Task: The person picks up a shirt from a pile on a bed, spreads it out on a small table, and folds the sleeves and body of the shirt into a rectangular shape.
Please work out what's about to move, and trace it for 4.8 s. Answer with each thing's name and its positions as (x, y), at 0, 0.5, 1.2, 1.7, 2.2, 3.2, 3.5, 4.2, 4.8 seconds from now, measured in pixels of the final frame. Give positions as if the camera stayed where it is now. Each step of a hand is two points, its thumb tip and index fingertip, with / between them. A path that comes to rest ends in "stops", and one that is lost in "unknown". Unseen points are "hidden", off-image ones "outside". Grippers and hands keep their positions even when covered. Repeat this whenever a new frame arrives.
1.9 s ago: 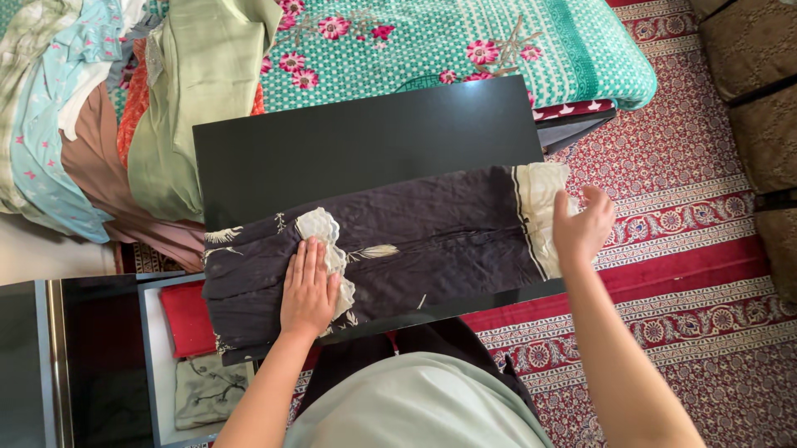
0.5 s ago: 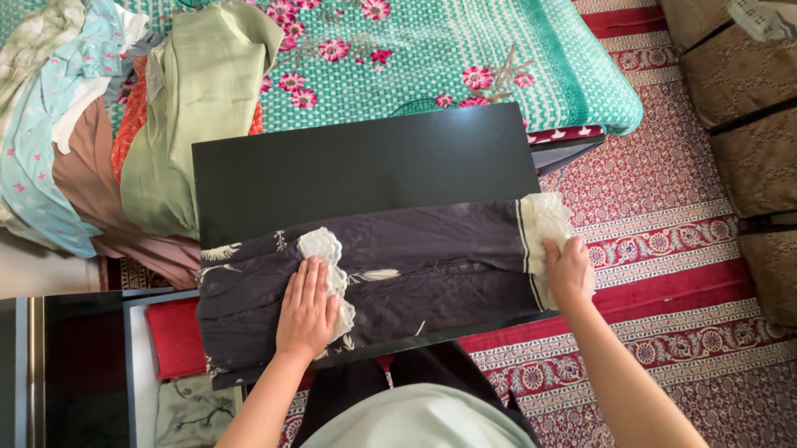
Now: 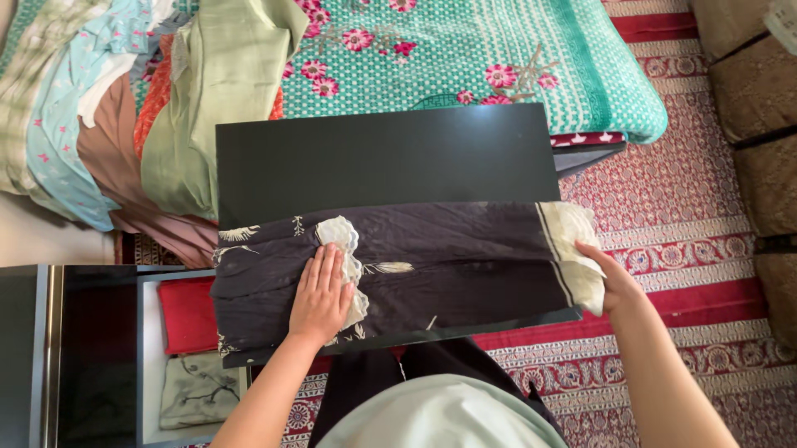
dark floral shirt with white lace trim: (405, 274) (428, 263) (523, 240) (405, 246) (409, 244) (403, 251) (402, 256) (402, 248) (412, 245)
left hand: (350, 284)/(336, 250) (399, 287)/(386, 252) (491, 237)/(488, 210) (271, 240)/(316, 236) (341, 252)/(319, 229) (311, 201)/(293, 202) (323, 215)/(310, 209) (319, 202)/(305, 194) (390, 224)/(363, 198)
right hand: (579, 242)/(562, 243) (664, 220)/(644, 194) (767, 221)/(751, 197) (315, 278)/(320, 224) (489, 238)/(499, 210) (518, 185)/(496, 184) (526, 185)/(505, 185) (502, 190)/(506, 183) (472, 212)/(484, 185)

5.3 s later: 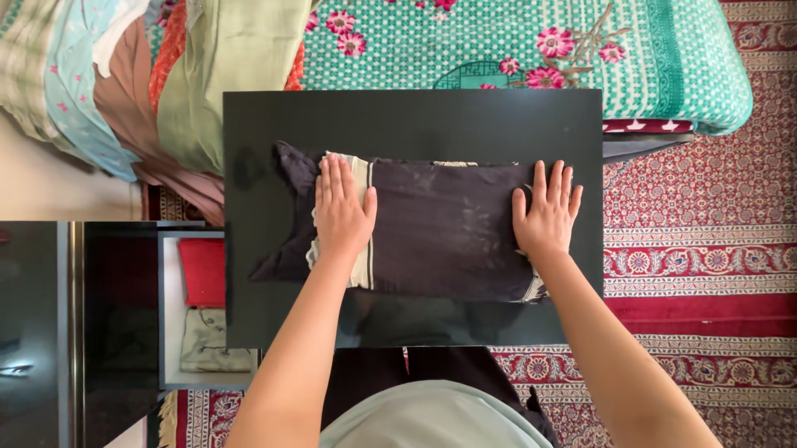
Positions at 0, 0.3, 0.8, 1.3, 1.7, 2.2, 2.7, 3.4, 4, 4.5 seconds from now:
dark floral shirt with white lace trim: (421, 228) (432, 240) (418, 245) (414, 250) (415, 256) (412, 242) (411, 246) (397, 241) (389, 246) (390, 249)
left hand: (369, 189)/(340, 158) (427, 263)/(417, 231) (351, 267)/(330, 236) (282, 256)/(270, 234) (263, 181)/(271, 172) (258, 185)/(257, 177) (246, 184)/(242, 176) (226, 182)/(223, 174) (223, 183)/(223, 183) (246, 186)/(240, 180)
right hand: (519, 191)/(544, 163) (493, 275)/(509, 241) (500, 292)/(525, 263) (495, 292)/(510, 267) (334, 217)/(318, 203) (305, 184)/(304, 178) (299, 176)/(316, 169) (313, 174)/(319, 164) (268, 210)/(236, 184) (267, 213)/(257, 189)

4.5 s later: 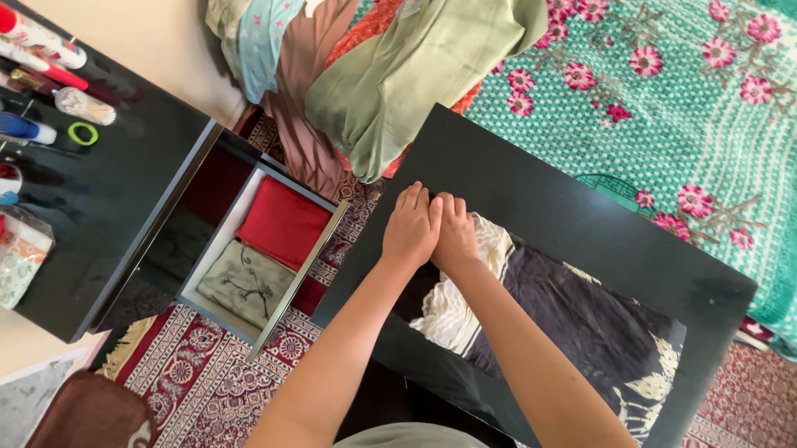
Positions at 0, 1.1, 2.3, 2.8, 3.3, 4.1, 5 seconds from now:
dark floral shirt with white lace trim: (529, 321) (519, 306) (479, 292) (451, 286) (436, 272) (440, 311) (434, 334)
left hand: (436, 202)/(424, 191) (465, 213)/(418, 177) (433, 225)/(421, 188) (395, 180)/(397, 172) (405, 200)/(401, 170) (408, 262)/(413, 244) (385, 311)/(386, 304)
right hand: (427, 228)/(430, 204) (639, 359)/(617, 350) (445, 293)/(472, 244) (382, 278)/(425, 233) (441, 273)/(453, 248) (515, 290)/(516, 279) (491, 322)/(491, 309)

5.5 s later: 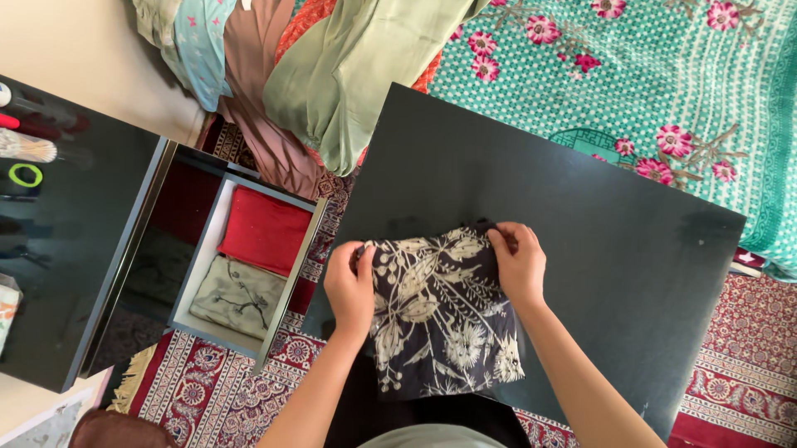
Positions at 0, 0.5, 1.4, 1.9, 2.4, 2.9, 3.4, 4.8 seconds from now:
dark floral shirt with white lace trim: (442, 314) (440, 306) (521, 229) (505, 269) (510, 274) (533, 313) (532, 304) (521, 306)
left hand: (371, 249)/(362, 246) (375, 237)/(364, 234) (433, 291)/(440, 283) (402, 259)/(412, 232) (387, 279)/(393, 268) (447, 240)/(450, 233) (490, 205)/(482, 205) (574, 319)/(593, 309)
right hand: (493, 231)/(499, 228) (487, 223)/(493, 214) (557, 328)/(553, 317) (456, 356)/(439, 334) (526, 292)/(537, 260) (509, 361)/(521, 334) (469, 360)/(471, 326) (572, 334)/(578, 323)

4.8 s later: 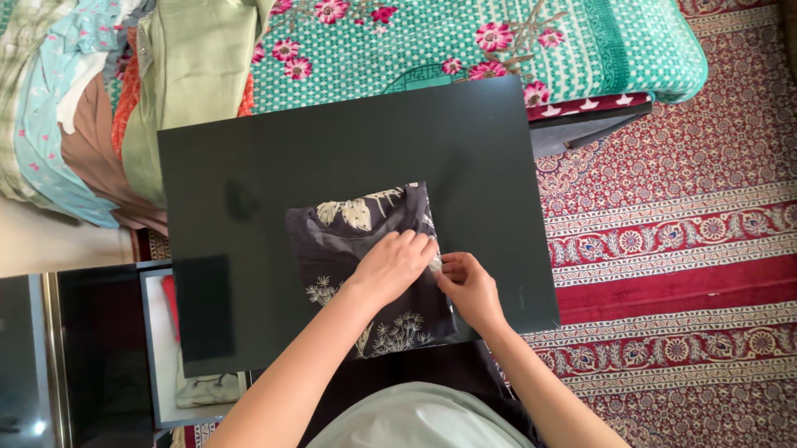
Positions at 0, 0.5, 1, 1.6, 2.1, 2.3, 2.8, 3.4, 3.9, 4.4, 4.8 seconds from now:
dark floral shirt with white lace trim: (371, 274) (378, 269) (374, 267) (369, 263) (366, 263) (367, 263) (363, 266) (368, 269) (374, 261) (372, 258) (382, 256)
left hand: (417, 261)/(429, 243) (398, 266)/(404, 261) (411, 274)/(416, 242) (413, 263)/(419, 246) (412, 260)/(415, 249) (407, 253)/(414, 249) (410, 258)/(413, 242) (418, 324)/(419, 289) (426, 332)/(427, 296) (418, 341)/(423, 305) (404, 329)/(406, 301)
right hand: (439, 273)/(446, 260) (438, 271)/(446, 263) (440, 269)/(446, 262) (439, 274)/(442, 267) (440, 274)/(442, 266) (434, 273)/(438, 261) (399, 278)/(415, 270) (417, 248)/(438, 252) (420, 187)/(427, 185) (410, 173)/(410, 177) (411, 173)/(428, 165)

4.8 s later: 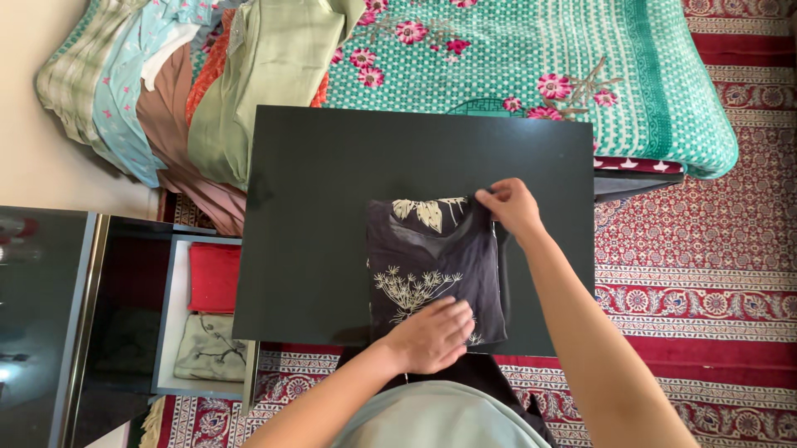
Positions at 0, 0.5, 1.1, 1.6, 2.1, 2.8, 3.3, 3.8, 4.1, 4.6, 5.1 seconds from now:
left hand: (462, 346)/(470, 319) (469, 221)/(454, 211) (477, 209)/(463, 210) (469, 207)/(471, 207) (480, 198)/(467, 194) (485, 196)/(485, 198) (486, 189)/(487, 192) (486, 189)/(493, 187) (484, 190)/(493, 186) (490, 187)/(484, 181) (335, 209)/(336, 204)
right hand: (481, 198)/(495, 193) (491, 226)/(484, 228) (479, 233)/(480, 239) (485, 217)/(472, 222) (481, 226)/(483, 225) (486, 236)/(493, 236) (499, 256)/(490, 259) (505, 289)/(504, 293) (514, 321)/(509, 318) (511, 330)/(521, 321) (467, 222)/(472, 200)

